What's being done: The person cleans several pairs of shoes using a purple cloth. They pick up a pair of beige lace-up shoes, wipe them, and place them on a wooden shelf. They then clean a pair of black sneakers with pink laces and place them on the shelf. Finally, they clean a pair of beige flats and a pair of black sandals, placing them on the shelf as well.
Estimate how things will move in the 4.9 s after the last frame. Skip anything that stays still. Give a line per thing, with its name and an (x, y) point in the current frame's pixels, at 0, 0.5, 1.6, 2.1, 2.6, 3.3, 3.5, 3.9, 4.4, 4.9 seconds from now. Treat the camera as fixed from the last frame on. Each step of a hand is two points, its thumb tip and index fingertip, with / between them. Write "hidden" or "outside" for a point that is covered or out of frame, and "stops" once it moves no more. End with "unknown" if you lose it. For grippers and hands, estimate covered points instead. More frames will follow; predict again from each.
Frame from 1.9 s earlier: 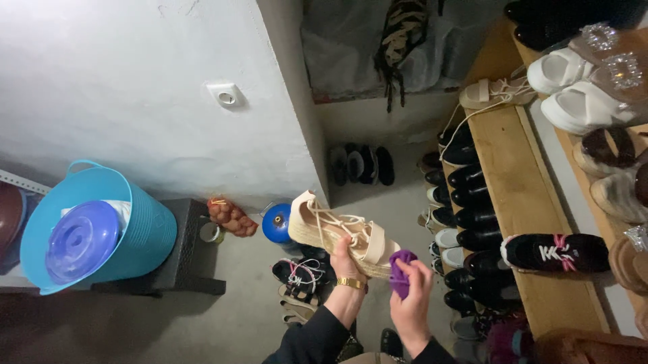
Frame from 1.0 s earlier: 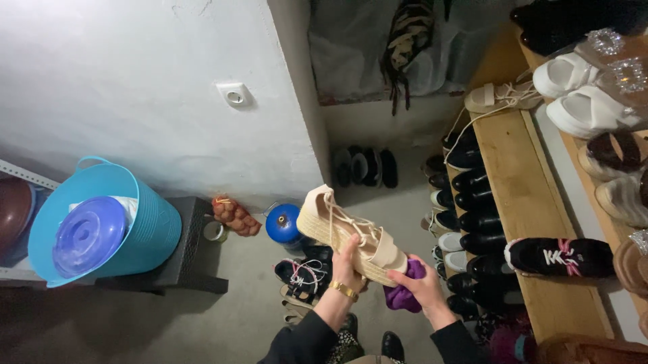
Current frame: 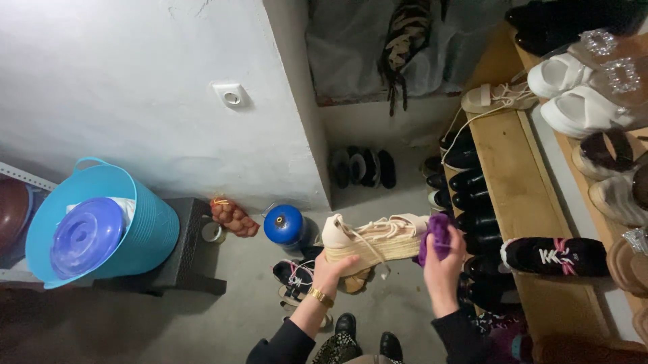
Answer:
beige lace-up platform sandal: (375, 241) (382, 237) (400, 256) (397, 255) (393, 247) (392, 245) (387, 253) (380, 243) (371, 238) (396, 240)
purple cloth: (436, 238) (396, 253) (439, 268) (446, 256) (408, 240) (435, 209) (411, 226) (387, 258) (390, 265) (406, 280)
left hand: (354, 258)/(349, 244) (361, 257)/(354, 245) (335, 274)/(356, 253) (352, 266)/(375, 262) (361, 265)/(373, 258) (377, 276)/(366, 245) (378, 278)/(368, 246) (372, 269)/(356, 242) (354, 244)/(363, 244) (356, 242)/(383, 251)
right hand: (439, 235)/(447, 227) (394, 263)/(397, 245) (457, 237)/(440, 228) (453, 231)/(446, 227) (406, 246)/(412, 230) (431, 214)/(438, 197) (403, 239)/(402, 221) (385, 271)/(382, 250) (386, 285)/(382, 274) (422, 253)/(402, 251)

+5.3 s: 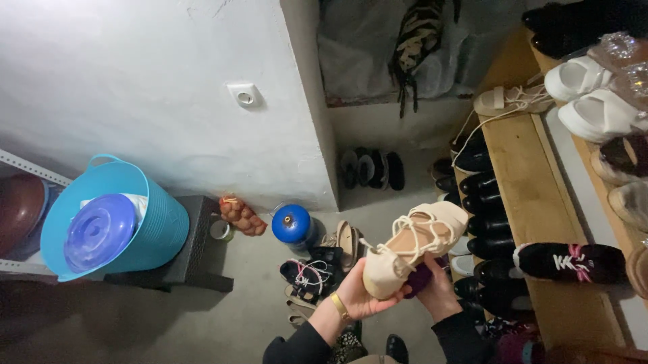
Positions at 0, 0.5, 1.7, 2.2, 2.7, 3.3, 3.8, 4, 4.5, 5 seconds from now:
beige lace-up platform sandal: (415, 246) (424, 247) (403, 244) (395, 257) (381, 256) (385, 264) (384, 275) (384, 266) (366, 278) (372, 284)
purple cloth: (421, 276) (432, 282) (427, 277) (410, 278) (426, 248) (434, 241) (449, 238) (452, 253) (439, 288) (436, 308)
left hand: (371, 254)/(404, 270) (412, 303)/(400, 250) (406, 307)/(411, 290) (387, 259)/(367, 223) (383, 256)/(375, 239) (385, 266)/(381, 248) (384, 279)/(383, 253) (383, 269)/(384, 242) (362, 277)/(371, 262) (370, 267)/(379, 234)
right hand: (432, 252)/(413, 242) (431, 256)/(418, 247) (428, 248)/(411, 252) (396, 268)/(396, 255) (416, 253)/(418, 248) (434, 247)/(437, 232) (453, 247)/(449, 226) (452, 244)/(457, 235) (419, 283)/(422, 269) (419, 291)/(418, 285)

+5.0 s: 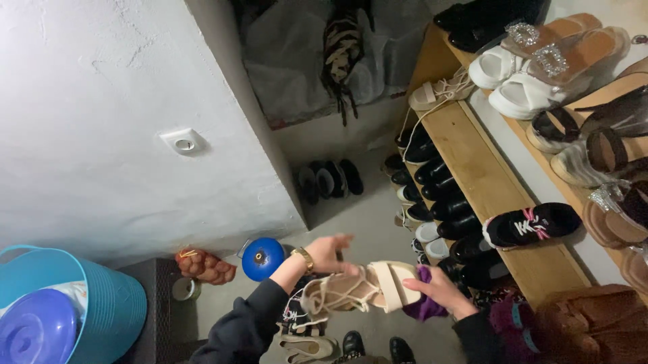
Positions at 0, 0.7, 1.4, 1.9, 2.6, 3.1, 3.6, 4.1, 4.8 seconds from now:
beige lace-up platform sandal: (361, 289) (432, 225) (504, 232) (506, 191) (453, 97) (446, 103) (446, 98) stops
purple cloth: (426, 295) (417, 303) (455, 306) (444, 286) (439, 243) (441, 244) (442, 245) (444, 245) (451, 246)
left hand: (354, 274)/(355, 238) (420, 269)/(396, 255) (435, 263)/(427, 251) (445, 248)/(438, 242) (417, 161)/(417, 166) (421, 152)/(414, 159) (433, 173)/(427, 165) (430, 169)/(416, 166) (419, 216)/(410, 203)
right hand: (406, 283)/(405, 277) (433, 266)/(422, 266) (459, 268)/(445, 268) (455, 254)/(443, 254) (449, 227)/(446, 226) unknown

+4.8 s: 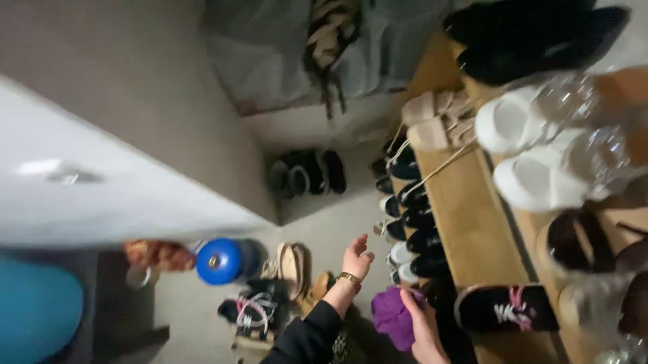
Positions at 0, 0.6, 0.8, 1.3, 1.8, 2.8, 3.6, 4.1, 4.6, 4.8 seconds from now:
purple cloth: (394, 315) outside outside outside outside outside outside (281, 329) (359, 347) (359, 337)
black sneaker with pink trim: (248, 310) (248, 310) (248, 310) (248, 310) (248, 310) (240, 332) outside outside (292, 323) (325, 338)
left hand: (372, 255)/(366, 235) (309, 327)/(304, 312) (283, 346)/(276, 333) outside/(226, 360) (234, 332)/(223, 329) (237, 332)/(235, 334) (233, 351)/(233, 349) (270, 342)/(272, 345) (287, 320)/(282, 319) (307, 355)/(313, 338)
right hand: (407, 293)/(399, 290) (344, 339)/(337, 336) (315, 359)/(312, 354) outside (273, 356)/(274, 358) (281, 354)/(282, 356) outside/(299, 356) (278, 335)/(274, 306) (354, 354)/(357, 339) (359, 340)/(360, 319)

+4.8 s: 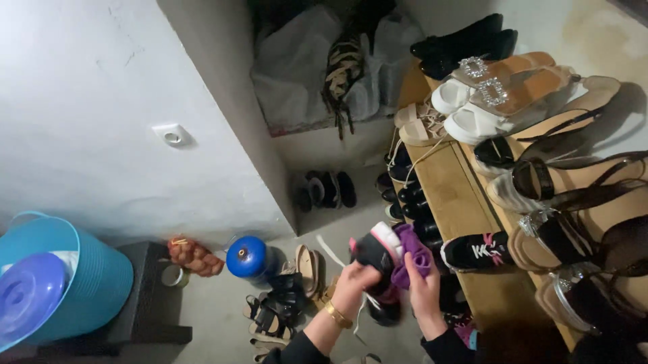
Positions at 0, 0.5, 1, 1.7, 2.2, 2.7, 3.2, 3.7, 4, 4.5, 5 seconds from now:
purple cloth: (410, 255) (389, 264) (395, 276) (402, 234) (395, 269) (347, 247) (369, 226) (364, 270) (381, 274) (383, 305) (366, 327)
black sneaker with pink trim: (380, 271) (359, 264) (341, 236) (360, 249) (352, 256) (351, 256) (331, 257) (346, 242) (332, 236) (338, 237) (353, 254)
left hand: (371, 271)/(373, 262) (360, 254)/(368, 257) (375, 282)/(364, 276) (337, 310)/(337, 309) (337, 263)/(343, 257) (355, 274)/(346, 253) (321, 251)/(318, 256) (333, 249)/(345, 247) (323, 231)/(320, 233) (344, 240)/(332, 230) (365, 258)/(353, 242)
right hand: (411, 254)/(409, 244) (364, 273)/(363, 253) (376, 280)/(377, 264) (396, 214)/(400, 203) (386, 257)/(392, 250) (319, 272)/(317, 245) (365, 238)/(369, 223) (361, 280)/(369, 263) (388, 263)/(389, 261) (396, 276)/(401, 276) (364, 300)/(361, 295)

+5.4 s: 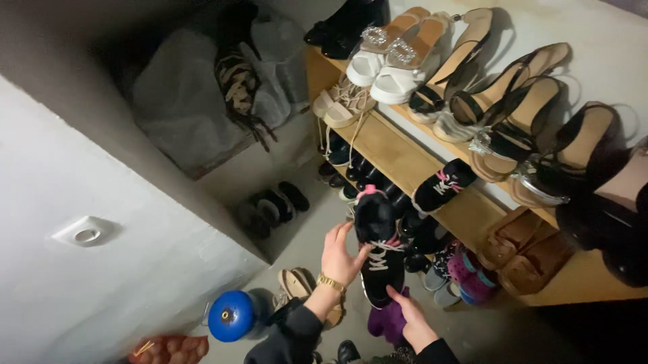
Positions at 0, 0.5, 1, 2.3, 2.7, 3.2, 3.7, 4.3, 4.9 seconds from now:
purple cloth: (388, 320) (378, 314) (402, 308) (462, 292) (465, 276) (468, 279) (466, 277) (447, 274) (406, 315)
black sneaker with pink trim: (379, 246) (414, 244) (449, 239) (480, 204) (490, 193) stops
black sneaker with pink trim: (443, 185) (443, 185) (443, 185) (443, 185) (472, 138) (455, 168) (452, 180) (474, 180) (474, 180)
left hand: (368, 247)/(350, 222) (387, 284)/(374, 267) (413, 273)/(398, 261) (463, 227)/(445, 221) (433, 197)/(413, 197) (427, 206)/(419, 195) (433, 204)/(416, 197) (395, 257)/(392, 259) (368, 324)/(366, 324)
right hand: (388, 288)/(383, 288) (397, 287)/(383, 287) (419, 281)/(404, 284) (464, 271)/(456, 275) (467, 261)/(459, 265) (469, 262)/(462, 268) (468, 260)/(460, 266) (440, 258)/(437, 265) (394, 302)/(393, 309)

